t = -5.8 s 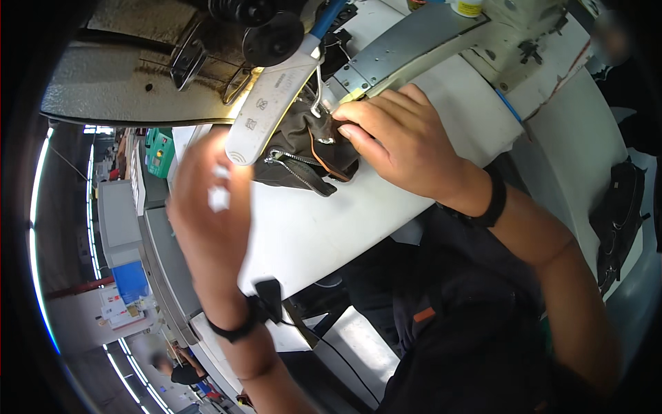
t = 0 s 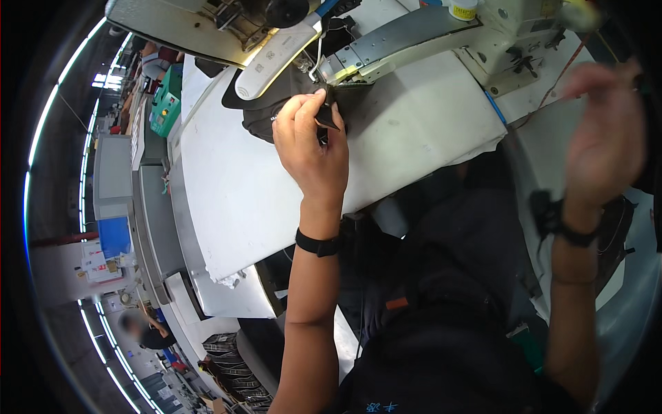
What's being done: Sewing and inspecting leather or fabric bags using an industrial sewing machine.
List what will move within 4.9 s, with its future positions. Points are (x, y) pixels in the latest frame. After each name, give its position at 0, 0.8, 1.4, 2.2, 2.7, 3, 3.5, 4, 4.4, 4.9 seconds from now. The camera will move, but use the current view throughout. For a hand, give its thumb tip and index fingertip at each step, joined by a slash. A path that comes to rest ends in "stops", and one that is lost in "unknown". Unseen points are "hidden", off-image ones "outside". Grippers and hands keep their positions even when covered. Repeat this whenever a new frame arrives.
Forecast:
dark zippered fabric bag with plaid lining: (284, 101) (315, 102) (317, 100) (328, 104) (327, 103) (349, 94) (352, 92) stops
left hand: (334, 109)/(322, 93) (339, 115)/(325, 94) (341, 119)/(327, 93) (334, 114)/(322, 91) (334, 113)/(316, 93) (335, 116)/(325, 91) (336, 115)/(330, 91) (337, 113)/(329, 85) (339, 112)/(329, 87) (346, 114)/(329, 89)
right hand: (526, 104)/(505, 69) (361, 106)/(377, 107) (355, 90)/(374, 93) (351, 85)/(370, 92) (348, 84)/(369, 88) (345, 71)/(380, 61) (339, 70)/(381, 63) (357, 70)/(355, 62) (357, 68)/(350, 58) (362, 72)/(364, 65)

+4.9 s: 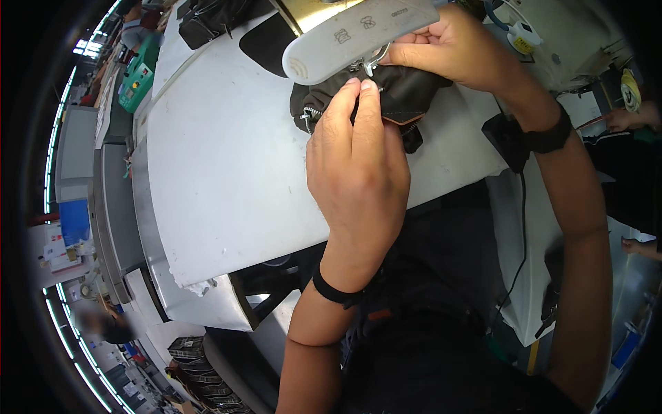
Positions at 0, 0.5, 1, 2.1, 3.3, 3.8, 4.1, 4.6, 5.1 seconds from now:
dark zippered fabric bag with plaid lining: (391, 95) (347, 84) (388, 94) (352, 100) (369, 101) (377, 103) stops
left hand: (380, 121)/(369, 86) (387, 121)/(372, 86) (378, 113)/(361, 79) (312, 67)/(322, 81) (339, 80)/(342, 88) (346, 91)/(339, 77) (348, 95)/(338, 82) (348, 92)/(341, 82) (340, 85)/(336, 78)
right hand: (398, 72)/(399, 65) (394, 59)/(383, 39) (383, 56)/(424, 64) (374, 116)/(386, 106) (388, 82)/(396, 74) (390, 82)/(388, 70) (390, 83)/(392, 76) (386, 82)/(385, 72) (384, 82)/(378, 75)

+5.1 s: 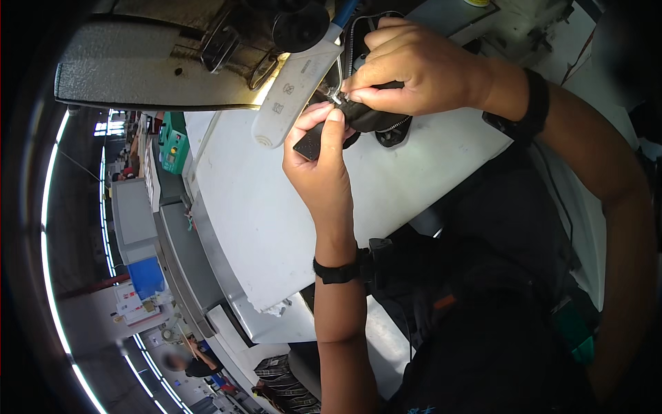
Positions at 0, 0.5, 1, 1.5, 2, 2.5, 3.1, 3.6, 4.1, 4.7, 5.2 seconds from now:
dark zippered fabric bag with plaid lining: (367, 116) (369, 117) (366, 117) (371, 114) (370, 110) (370, 110) (368, 111) (367, 110) (365, 109) (365, 107) (376, 98)
left hand: (332, 112)/(328, 108) (342, 118)/(334, 112) (338, 112)/(335, 108) (326, 110)/(325, 107) (328, 105)/(324, 102) (322, 106)/(320, 102) (323, 102)/(318, 94) (319, 98)/(313, 91) (316, 97)/(311, 93) (317, 94)/(317, 92) (323, 95)/(323, 90)
right hand: (366, 96)/(359, 91) (367, 92)/(359, 88) (368, 92)/(384, 88) (363, 88)/(370, 85) (358, 85)/(363, 86) (358, 81)/(358, 80) (358, 81)/(356, 77) (358, 82)/(356, 79) (354, 80)/(353, 75) (378, 73)/(364, 60) unknown

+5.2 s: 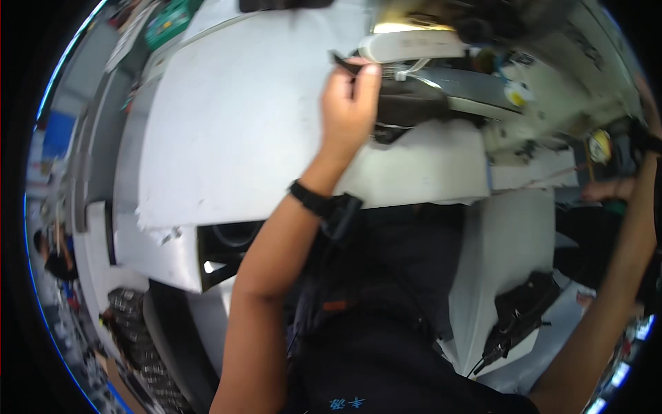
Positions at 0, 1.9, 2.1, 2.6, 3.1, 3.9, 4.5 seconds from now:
dark zippered fabric bag with plaid lining: (403, 101) (330, 105) (326, 107) (327, 106) (328, 104) (330, 102) (327, 107)
blue-handled thread snips: hidden hidden hidden hidden (493, 163) (357, 135) (377, 151)
left hand: (373, 69)/(371, 66) (291, 145)/(276, 128) (300, 151)/(278, 136) (293, 147)/(273, 129) unknown
right hand: (629, 76)/(622, 87) (640, 141)/(635, 134) (531, 192)/(532, 184) (498, 176)/(498, 167) (496, 171)/(491, 170) (381, 149)/(393, 136) (398, 161)/(407, 150)

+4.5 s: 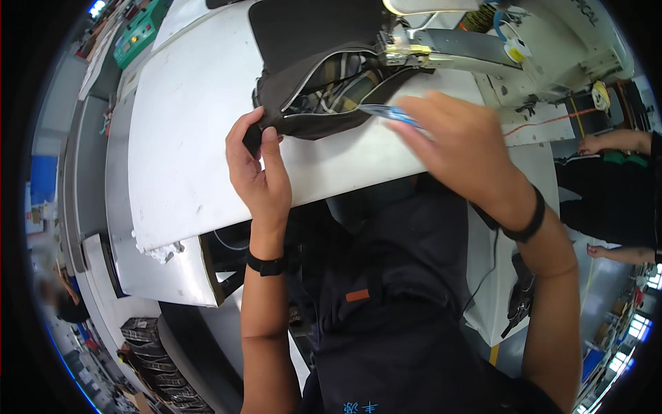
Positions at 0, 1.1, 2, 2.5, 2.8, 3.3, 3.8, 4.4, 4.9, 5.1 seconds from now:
dark zippered fabric bag with plaid lining: (323, 81) (304, 105) (345, 195) (348, 194) (343, 201) (347, 184) (353, 179) (353, 170) (377, 193) (366, 180)
blue-handled thread snips: (393, 114) (517, 138) hidden hidden hidden hidden hidden hidden hidden hidden
left hand: (268, 131)/(258, 112) (224, 165)/(207, 143) (261, 107)/(296, 88) (313, 119)/(318, 90) (282, 73)/(261, 58) (283, 57)/(273, 50) (342, 294)/(360, 273) (389, 299)/(384, 280) (284, 142)/(298, 131) (269, 99)/(264, 66)
right hand: (409, 126)/(418, 113) (396, 135)/(401, 97) (347, 74)/(330, 70) (344, 74)/(331, 81) (343, 100)/(331, 71) (370, 300)/(365, 304) (364, 285)/(372, 297) (402, 285)/(404, 293) (438, 280)/(432, 285) (455, 261)/(447, 270)

